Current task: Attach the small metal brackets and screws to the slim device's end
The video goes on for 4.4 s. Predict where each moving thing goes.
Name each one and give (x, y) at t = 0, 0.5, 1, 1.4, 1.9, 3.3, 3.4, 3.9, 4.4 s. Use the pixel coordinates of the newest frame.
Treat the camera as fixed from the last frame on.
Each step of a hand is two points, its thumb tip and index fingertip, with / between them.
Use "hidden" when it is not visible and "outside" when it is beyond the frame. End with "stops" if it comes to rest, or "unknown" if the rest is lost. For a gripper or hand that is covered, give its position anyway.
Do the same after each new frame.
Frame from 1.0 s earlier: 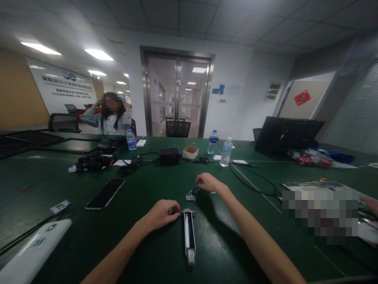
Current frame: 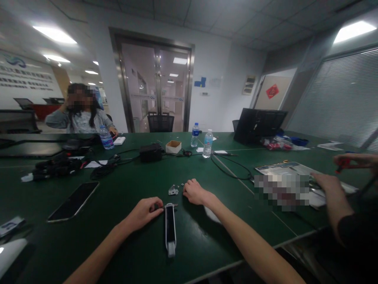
small metal washer: (178, 187) (179, 189) (165, 203) (164, 205) hidden hidden hidden hidden hidden
right hand: (184, 193)/(185, 193) (181, 191)/(181, 192) (169, 202)/(166, 202) (166, 204)/(164, 204) (168, 202)/(170, 201) (181, 189)/(179, 186) (181, 189)/(178, 187) (183, 195)/(184, 194) (182, 199)/(184, 198)

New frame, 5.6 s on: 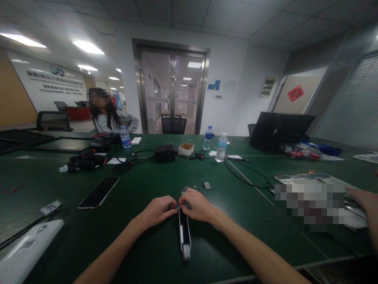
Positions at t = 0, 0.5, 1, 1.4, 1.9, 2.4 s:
right hand: (183, 207)/(181, 207) (180, 208)/(179, 208) (182, 205)/(181, 207) (181, 205)/(181, 205) (183, 205)/(185, 203) (195, 210)/(194, 211)

